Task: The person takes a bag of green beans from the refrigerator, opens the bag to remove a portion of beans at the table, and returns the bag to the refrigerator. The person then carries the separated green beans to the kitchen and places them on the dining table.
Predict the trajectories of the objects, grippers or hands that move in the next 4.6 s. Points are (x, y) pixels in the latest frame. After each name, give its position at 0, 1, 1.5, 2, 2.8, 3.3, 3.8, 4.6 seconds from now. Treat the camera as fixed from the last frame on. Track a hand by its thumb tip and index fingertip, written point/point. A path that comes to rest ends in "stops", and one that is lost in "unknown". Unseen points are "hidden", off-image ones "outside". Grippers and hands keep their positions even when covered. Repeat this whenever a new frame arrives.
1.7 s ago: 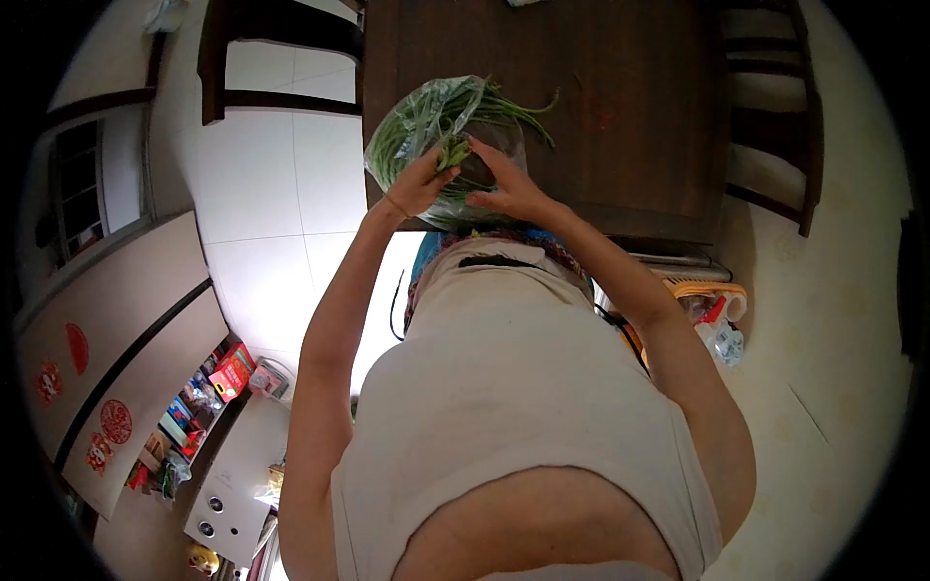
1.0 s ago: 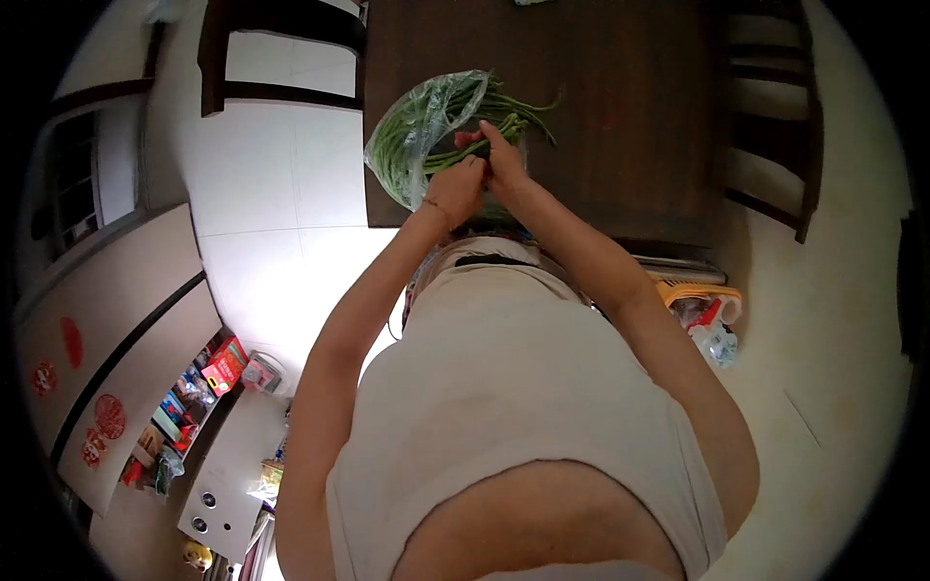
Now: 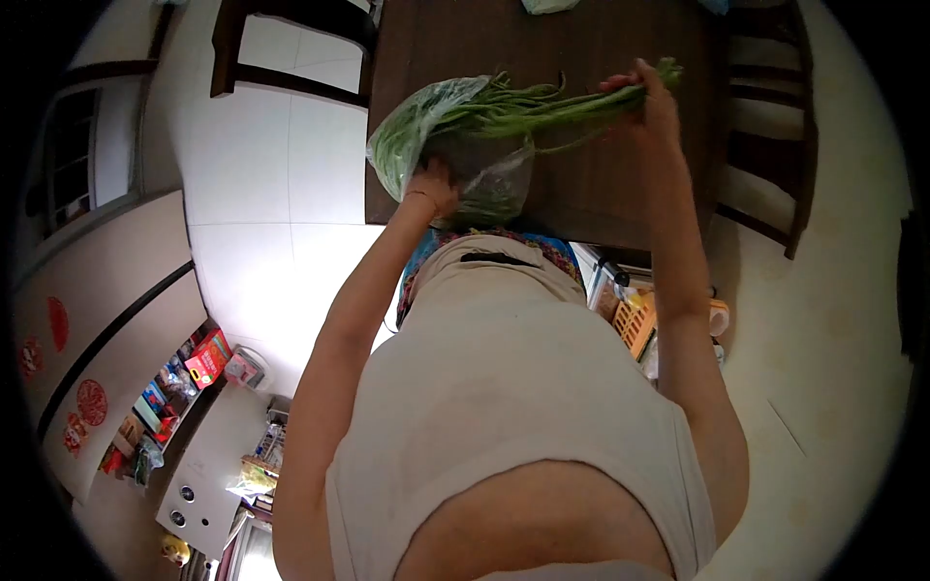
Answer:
bunch of long green beans: (545, 112) (807, 141) (772, 10) (598, 94) (584, 107) (589, 98) stops
left hand: (455, 186)/(441, 158) (466, 145)/(450, 129) unknown

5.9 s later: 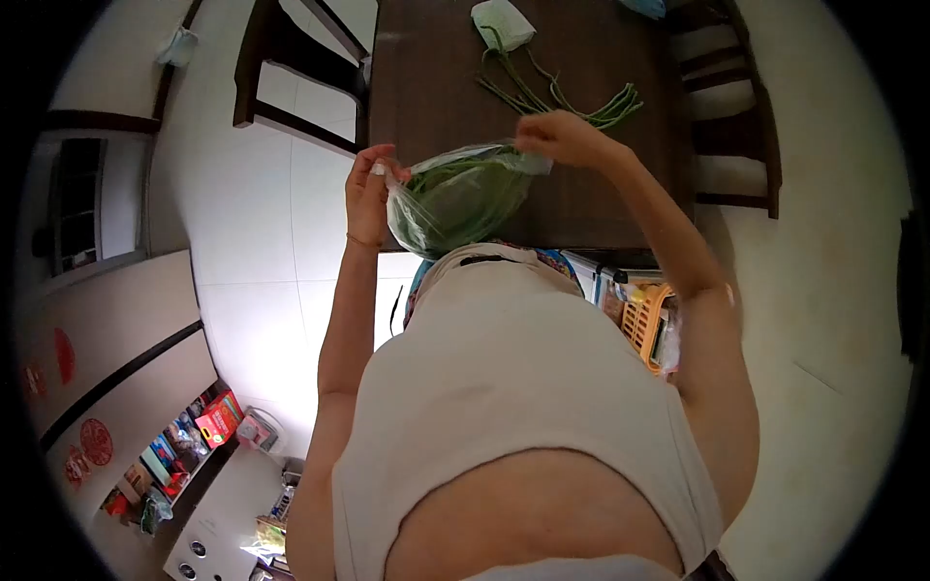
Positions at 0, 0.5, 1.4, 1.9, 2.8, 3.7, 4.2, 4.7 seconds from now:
clear plastic bag of green beans: (458, 198) (472, 191) (471, 206) (480, 202) (466, 195) (467, 194) (470, 203) (476, 193)
left hand: (385, 162)/(391, 148) (395, 173)/(404, 180) (460, 247)/(453, 260) (427, 221)/(426, 255) (498, 199)/(503, 172) (490, 214)/(493, 203) (484, 230)/(491, 219) (485, 191)/(488, 195)
right hand: (522, 146)/(528, 145) (533, 178)/(538, 165) (498, 187)/(515, 181) (537, 192)/(537, 197) (537, 218)/(518, 206) (503, 205)/(504, 200) (493, 196)/(490, 202) (509, 211)/(515, 208)

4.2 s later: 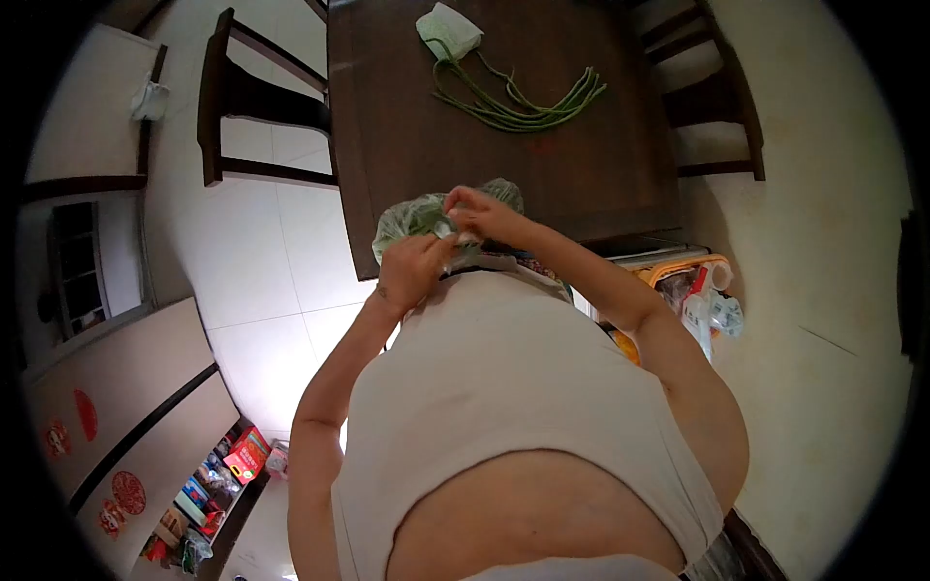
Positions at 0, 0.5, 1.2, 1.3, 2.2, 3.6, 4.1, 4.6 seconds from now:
clear plastic bag of green beans: (439, 222) (442, 212) (440, 214) (444, 211) (449, 215) (457, 196) (423, 170) (283, 286)
bunch of long green beans: (516, 116) (516, 116) (516, 116) (516, 116) (516, 116) (516, 107) (537, 7) (440, 107)
left hand: (448, 252)/(453, 240) (440, 215)/(445, 218) (453, 228)/(458, 221) (450, 233)/(462, 221) (439, 223)/(443, 216) (446, 188)/(444, 176) (403, 210)/(397, 204) (262, 332)/(259, 317)
right hand: (450, 218)/(450, 223) (467, 230)/(474, 225) (458, 220)/(457, 214) (461, 208)/(460, 204) (445, 203)/(439, 204) (561, 109)/(550, 98) (578, 20)/(570, 18) (461, 104)/(456, 94)

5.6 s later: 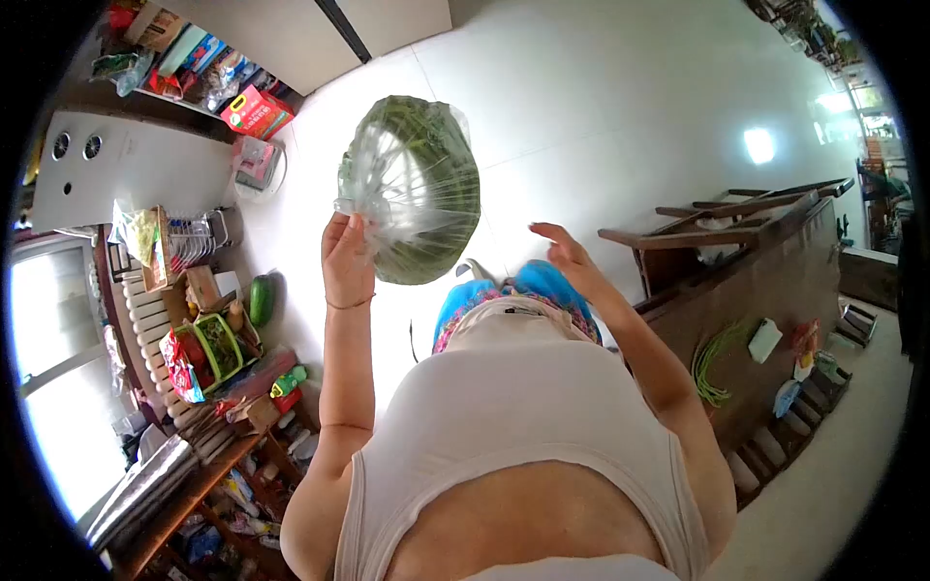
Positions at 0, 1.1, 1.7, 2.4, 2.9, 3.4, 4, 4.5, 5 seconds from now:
clear plastic bag of green beans: (410, 189) outside outside outside outside outside (537, 151) (649, 356) (678, 359)
left hand: (350, 217)/(362, 204) (256, 26)/(257, 29) outside outside outside outside (565, 80)/(574, 96) (699, 337)/(695, 335) (709, 341)/(709, 337)
right hand: (547, 251)/(536, 228) outside outside outside outside outside (525, 207)/(535, 209) (629, 377)/(625, 377) (677, 392)/(678, 398)

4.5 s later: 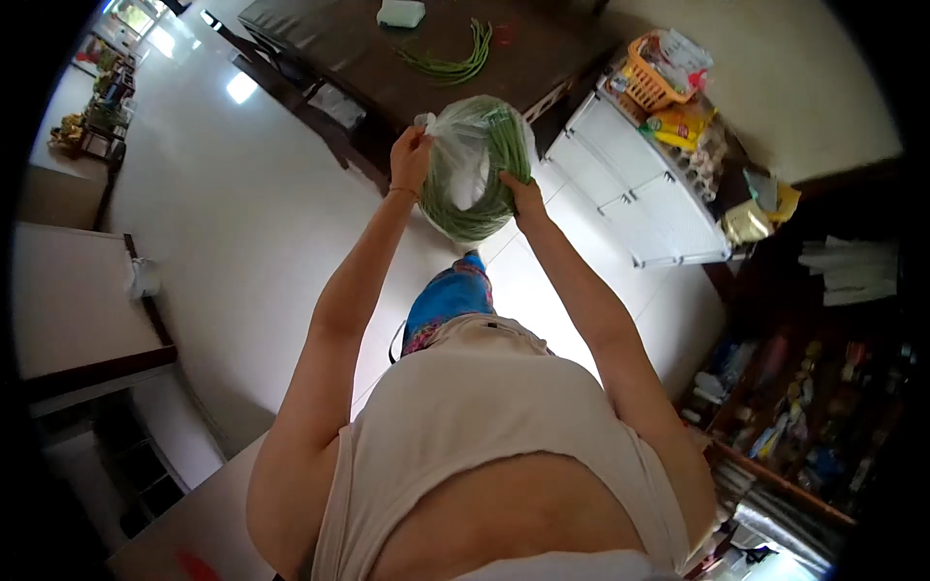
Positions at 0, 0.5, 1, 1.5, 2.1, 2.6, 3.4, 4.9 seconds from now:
clear plastic bag of green beans: (474, 167) (467, 117) (457, 106) (458, 106) (458, 99) (455, 85) (452, 113) (448, 123)
bunch of long green beans: hidden hidden hidden hidden hidden hidden (480, 115) (451, 21)
left hand: (430, 134)/(432, 137) (435, 96)/(433, 96) (398, 109)/(393, 111) (443, 100)/(436, 101) (433, 97)/(428, 98) (428, 108)/(407, 97) (510, 97)/(508, 97) (494, 114)/(473, 133)
right hand: (503, 173)/(507, 171) (498, 102)/(504, 95) (439, 92)/(434, 92) (436, 84)/(438, 84) (443, 73)/(427, 77) (465, 60)/(452, 59) (481, 94)/(471, 99) outside

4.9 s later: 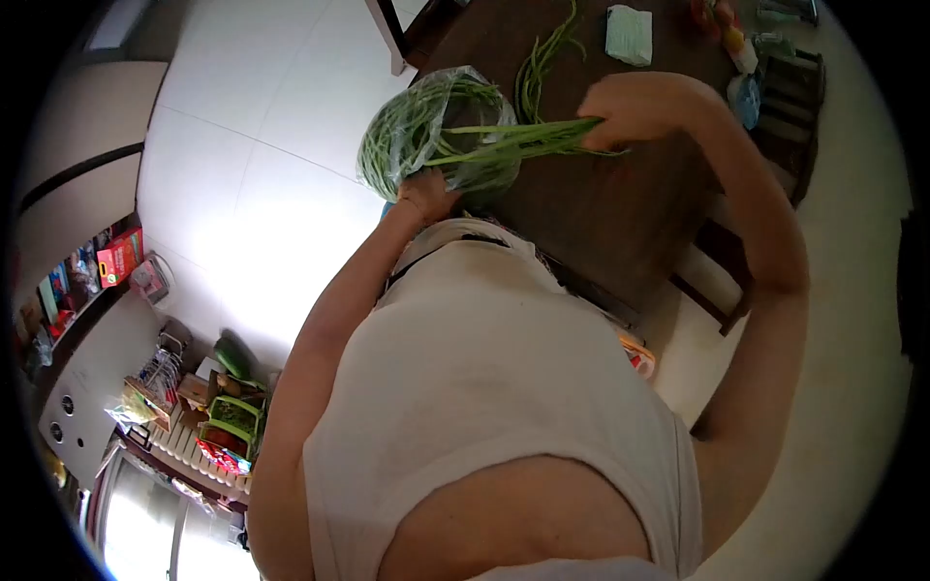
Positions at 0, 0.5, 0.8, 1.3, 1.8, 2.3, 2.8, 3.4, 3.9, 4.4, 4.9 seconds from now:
clear plastic bag of green beans: (436, 138) (438, 136) (439, 135) (452, 126) (459, 133) (494, 145) (504, 134) (521, 148) (524, 160) (532, 176) (492, 155)
bunch of long green beans: (523, 141) (753, 93) (783, 30) (548, 82) stops
left hand: (457, 194)/(433, 171) (445, 175)/(431, 157) (445, 177)/(432, 154) (456, 179)/(458, 153) (445, 129)/(432, 105) (384, 94)/(389, 84) (539, 196)/(557, 152) (528, 163)/(535, 132) (503, 179)/(563, 177) (519, 152)/(519, 167) (431, 108)/(421, 111)
right hand: (597, 143)/(616, 131) (864, 172)/(860, 139) (868, 135)/(870, 118) (587, 165)/(589, 155) (510, 123)/(505, 90) (588, 194)/(584, 186) (527, 162)/(521, 147) (562, 178)/(559, 166) (510, 168)/(507, 166) (516, 173)/(515, 176) (539, 184)/(544, 188)

